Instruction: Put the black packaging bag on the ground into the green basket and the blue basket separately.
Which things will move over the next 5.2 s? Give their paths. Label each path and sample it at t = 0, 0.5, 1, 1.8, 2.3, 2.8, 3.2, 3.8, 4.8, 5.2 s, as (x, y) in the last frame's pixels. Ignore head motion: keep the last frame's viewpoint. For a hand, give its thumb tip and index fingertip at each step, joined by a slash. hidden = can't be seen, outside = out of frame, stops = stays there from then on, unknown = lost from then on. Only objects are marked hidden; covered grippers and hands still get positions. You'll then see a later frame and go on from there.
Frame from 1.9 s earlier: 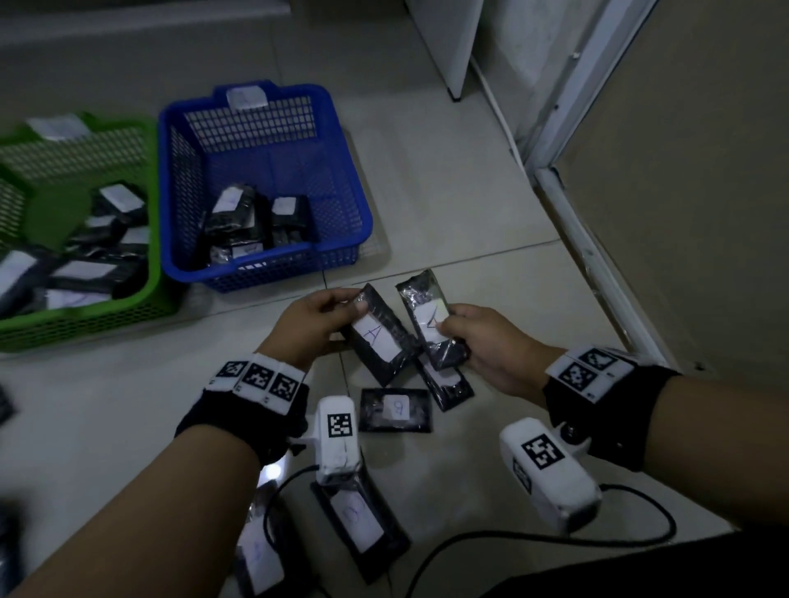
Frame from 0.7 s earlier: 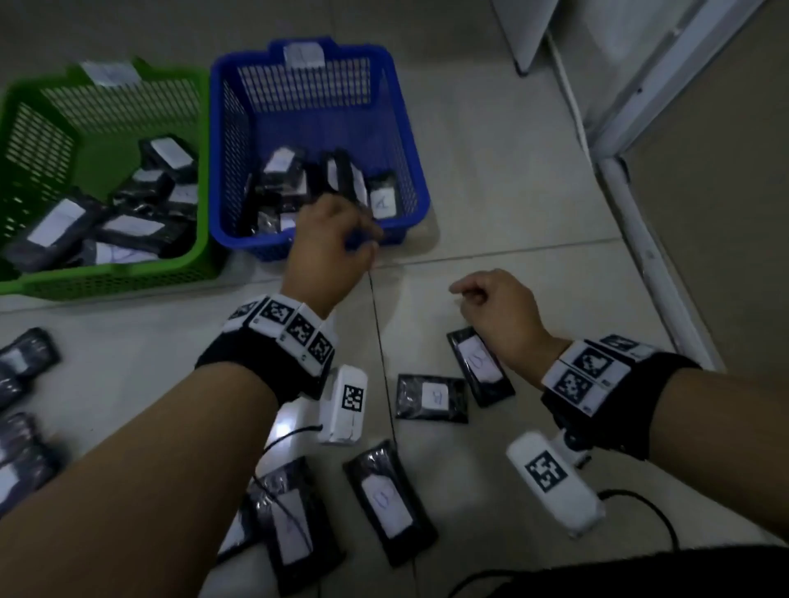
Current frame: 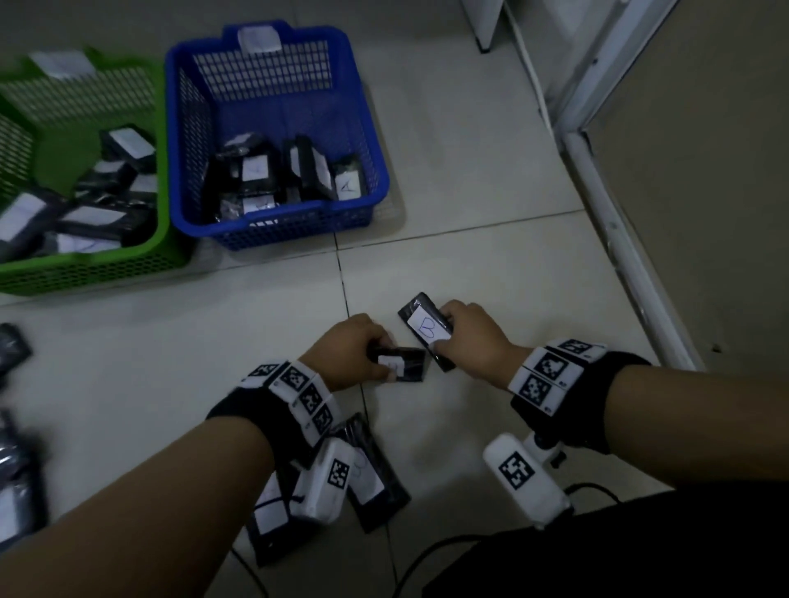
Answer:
small black bag labelled B: (398, 364) (178, 195) (18, 191) (41, 205) stops
black bag labelled B: (428, 328) (276, 223) (101, 187) (107, 188) stops
long black bag with white label: (367, 475) (367, 475) (367, 475) (367, 475) (345, 464) (253, 311) (150, 204) hidden hidden hidden
large black bag labelled A: (274, 515) (274, 515) (274, 515) (274, 515) (281, 466) (194, 325) (44, 186) (55, 202) (261, 161) (261, 161)
left hand: (393, 380)/(389, 356) (141, 214)/(155, 194) (6, 211)/outside (248, 454)/(274, 421) (251, 477)/(268, 433) (156, 327)/(173, 313) outside outside (97, 295)/(105, 283) (70, 555)/(40, 514)
right hand: (434, 346)/(441, 324) (267, 233)/(257, 213) (104, 207)/(100, 186) (346, 400)/(347, 376) (340, 455)/(362, 434) (253, 304)/(263, 297) (139, 178)/(158, 168) (143, 192)/(124, 168) (225, 278)/(186, 255) (151, 544)/(143, 497)

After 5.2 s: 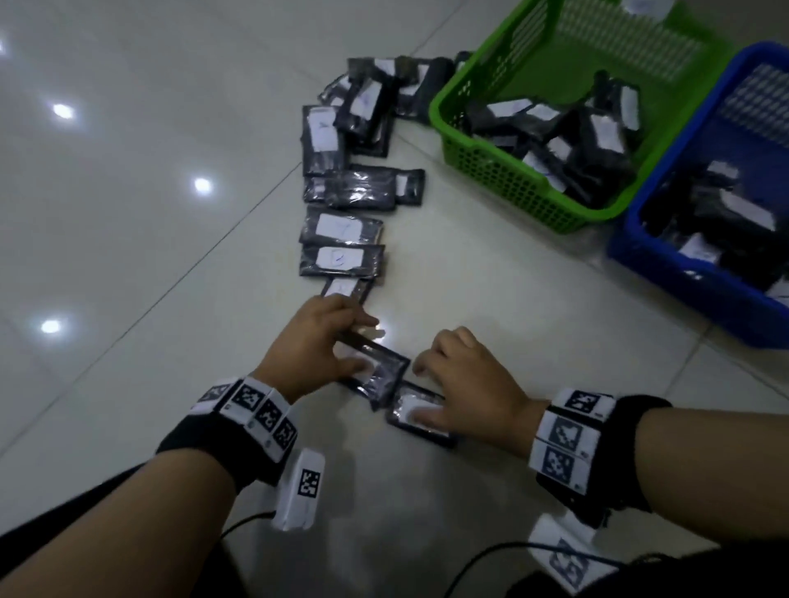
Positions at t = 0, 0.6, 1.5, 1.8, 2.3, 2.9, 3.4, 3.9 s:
black bag labelled A: (420, 412) (478, 293) (769, 191) (763, 200) (773, 187) stops
wide black bag labelled A: (372, 367) (407, 290) (734, 194) (717, 213) (705, 207) stops
black bag labelled A: (351, 189) (351, 189) (351, 189) (351, 189) (357, 186) (364, 183) (364, 188) (427, 92)
black bag labelled A: (404, 186) (404, 186) (404, 186) (404, 186) (406, 186) (408, 187) (409, 184) (509, 94)
left hand: (371, 370)/(377, 327) (414, 325)/(398, 267) (695, 238)/(704, 191) (670, 244)/(701, 202) (529, 174)/(548, 167) (339, 210)/(351, 168) (343, 205)/(340, 184) (419, 145)/(418, 86)
right hand: (411, 416)/(418, 375) (474, 282)/(479, 278) outside outside (589, 253)/(595, 190) (410, 207)/(408, 159) (413, 199)/(424, 191) (514, 112)/(518, 97)

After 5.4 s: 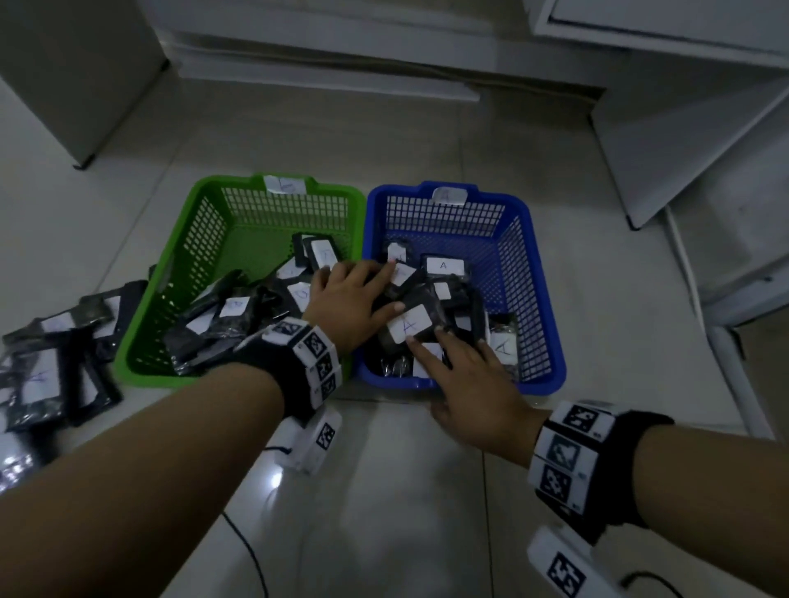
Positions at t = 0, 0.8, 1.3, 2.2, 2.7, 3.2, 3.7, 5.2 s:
black bag labelled A: (401, 276) (355, 294) (355, 294) hidden hidden hidden hidden hidden
black bag labelled A: hidden (71, 556) (32, 532) (236, 292) (404, 289) (418, 295) stops
black bag labelled B: outside outside (68, 569) (174, 396) (220, 322) (220, 322) (220, 322) hidden
black bag labelled B: outside outside outside outside outside outside outside (159, 325)
black bag labelled A: outside outside outside outside outside outside outside (58, 341)
left hand: (402, 306)/(393, 261) (58, 595)/(76, 529) (22, 537)/(17, 541) (214, 309)/(204, 269) (391, 313)/(399, 285) (323, 339)/(347, 314) outside/(21, 501) (45, 378)/(46, 371)
right hand: (429, 397)/(415, 331) (134, 578)/(135, 520) (108, 525)/(113, 499) (309, 333)/(296, 332) (416, 409)/(420, 356) (388, 430)/(371, 374) outside/(104, 543) (175, 316)/(168, 284)

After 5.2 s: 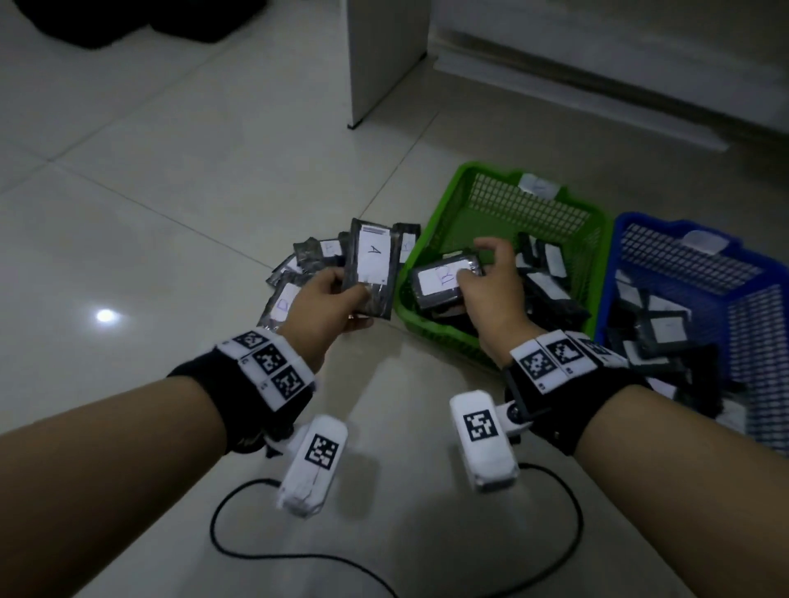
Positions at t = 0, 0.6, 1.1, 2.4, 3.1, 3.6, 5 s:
black bag labelled B: (445, 279) (472, 279) (492, 279) stops
black bag labelled A: (372, 265) (540, 243) (681, 324) hidden hidden hidden hidden
black bag labelled B: (285, 302) (285, 302) (285, 302) (285, 305) (368, 276) (518, 255) (540, 271)
black bag labelled A: (320, 287) (320, 287) (320, 287) (316, 287) (427, 236) (610, 275) (646, 352)
left hand: (367, 290)/(363, 285) (528, 267)/(525, 263) (666, 341)/(648, 316) (290, 330)/(261, 313) (350, 283)/(349, 280) (518, 280)/(505, 252) (288, 374)/(266, 339)
right hand: (463, 276)/(470, 247) (602, 317)/(584, 312) (651, 424)/(656, 401) (309, 314)/(337, 267) (430, 245)/(435, 245) (602, 285)/(611, 268) (356, 338)/(341, 320)

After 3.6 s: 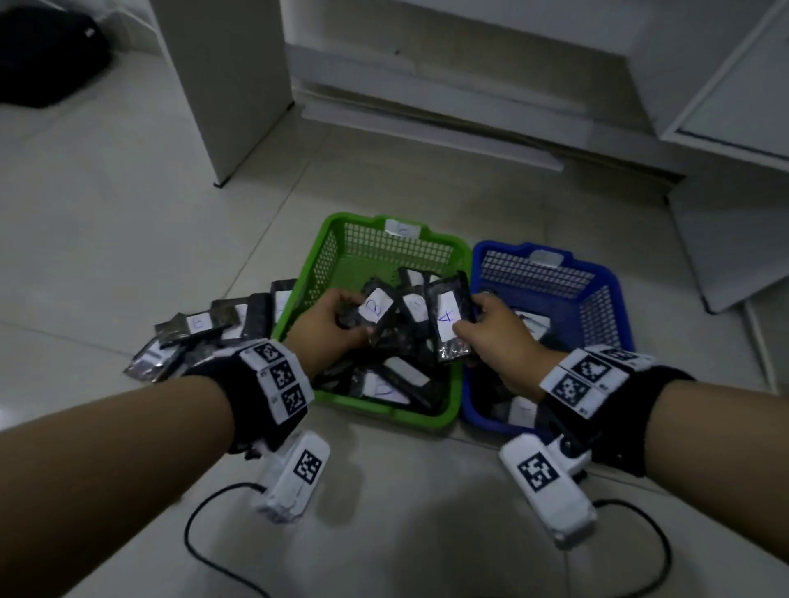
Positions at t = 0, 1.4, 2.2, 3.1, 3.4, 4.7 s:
black bag labelled B: (376, 306) (407, 312) (407, 312) (407, 312) (407, 312) hidden
black bag labelled A: (450, 317) (492, 382) (492, 382) hidden hidden hidden
black bag labelled A: hidden (148, 467) (154, 423) (520, 362) (519, 364) hidden
black bag labelled A: hidden (184, 385) (197, 382) (557, 338) (559, 335) hidden
black bag labelled A: (153, 360) (153, 360) (153, 360) (153, 360) (153, 360) (169, 354)
left hand: (377, 331)/(363, 305) (153, 478)/(124, 442) (138, 426)/(131, 416) (521, 378)/(509, 354) (508, 389)/(508, 361) (176, 363)/(154, 332)
right hand: (451, 323)/(459, 304) (223, 424)/(205, 407) (215, 403)/(200, 386) (557, 355)/(552, 338) (561, 357)/(555, 335) (210, 333)/(202, 307)

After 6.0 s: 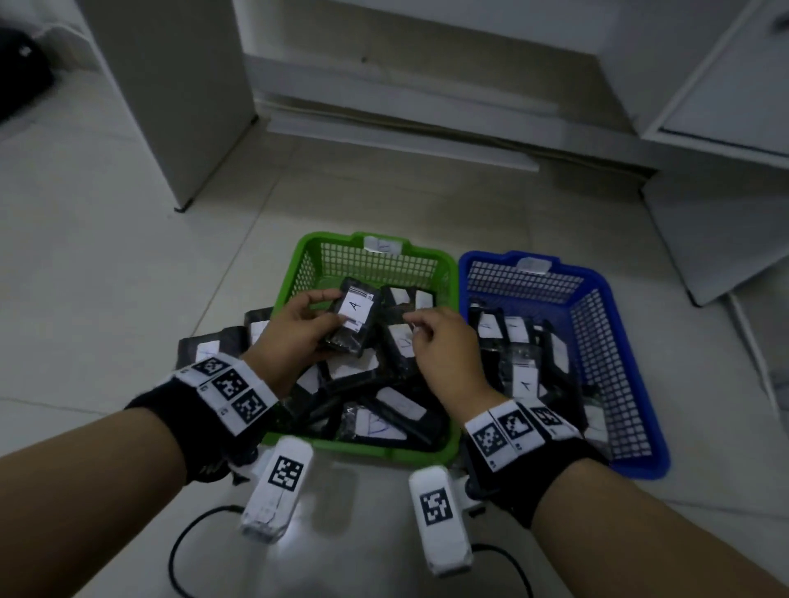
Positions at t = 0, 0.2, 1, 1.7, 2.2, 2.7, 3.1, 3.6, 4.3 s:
black bag labelled A: (355, 313) (427, 313) (491, 330) (491, 330) (491, 330) hidden hidden hidden hidden
wide black bag labelled A: (210, 351) (210, 351) (210, 351) (209, 368) (219, 366) (196, 320) (274, 283) (314, 280) (520, 296)
black bag labelled B: (258, 328) (258, 328) (254, 332) (251, 336) (253, 319) (255, 304) (359, 284) (396, 295) hidden
left hand: (343, 319)/(341, 296) (416, 329)/(415, 298) (429, 342)/(437, 334) (188, 381)/(163, 352) (215, 394)/(172, 372) (185, 339)/(178, 328) (259, 307)/(259, 292) (299, 296)/(300, 287) (531, 303)/(513, 277)
right hand: (420, 330)/(404, 320) (491, 377)/(481, 373) (467, 425)/(460, 393) (232, 347)/(232, 328) (254, 348)/(244, 308) (243, 285)/(243, 268) (363, 283)/(371, 274) (396, 309)/(386, 305) (577, 341)/(570, 339)

